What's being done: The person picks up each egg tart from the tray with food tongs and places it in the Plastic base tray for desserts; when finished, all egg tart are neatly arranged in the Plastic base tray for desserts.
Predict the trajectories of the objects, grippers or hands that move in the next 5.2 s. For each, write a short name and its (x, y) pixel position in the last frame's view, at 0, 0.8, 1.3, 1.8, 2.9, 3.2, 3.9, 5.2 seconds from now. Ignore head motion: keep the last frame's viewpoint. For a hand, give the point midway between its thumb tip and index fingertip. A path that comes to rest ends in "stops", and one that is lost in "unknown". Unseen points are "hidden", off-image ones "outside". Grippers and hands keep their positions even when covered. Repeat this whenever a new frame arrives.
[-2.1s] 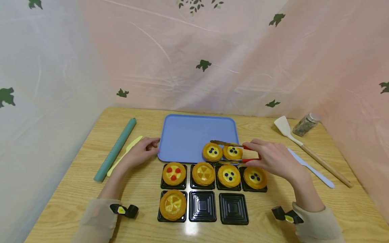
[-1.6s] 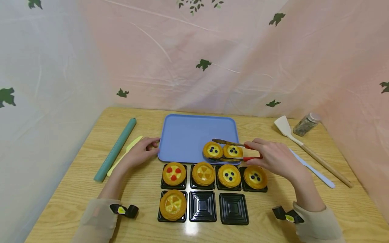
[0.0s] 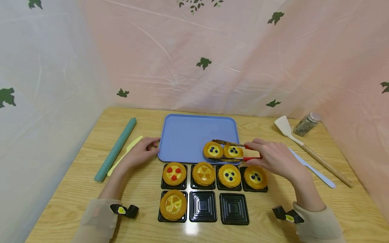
red-handled metal food tongs: (243, 152) (243, 152) (243, 151) (240, 157) (239, 191) stops
egg tart with three blueberries: (213, 151) (213, 150) (212, 149) (208, 158) (203, 205) stops
right hand: (246, 155) (246, 155) (246, 154) (247, 160) (241, 193) stops

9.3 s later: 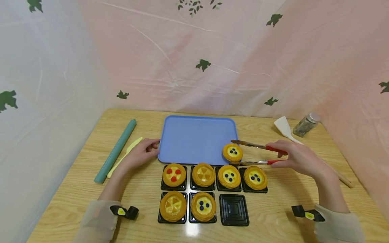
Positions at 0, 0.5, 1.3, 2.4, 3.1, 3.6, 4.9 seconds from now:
red-handled metal food tongs: (266, 155) (267, 155) (265, 155) (265, 155) (265, 155) (265, 154) (273, 170)
egg tart with three blueberries: (233, 153) (233, 153) (233, 153) (233, 153) (232, 153) (232, 152) (234, 177)
right hand: (269, 157) (271, 156) (269, 157) (269, 157) (268, 157) (269, 157) (275, 172)

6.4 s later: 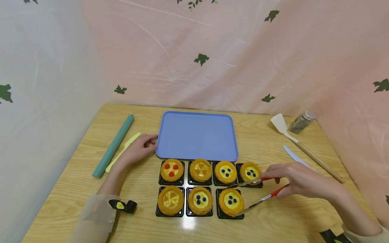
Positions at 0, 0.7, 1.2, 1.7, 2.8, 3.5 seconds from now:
red-handled metal food tongs: (267, 188) (266, 188) (266, 188) (267, 188) (268, 183) (267, 141)
right hand: (266, 190) (266, 190) (266, 190) (267, 190) (269, 183) (267, 142)

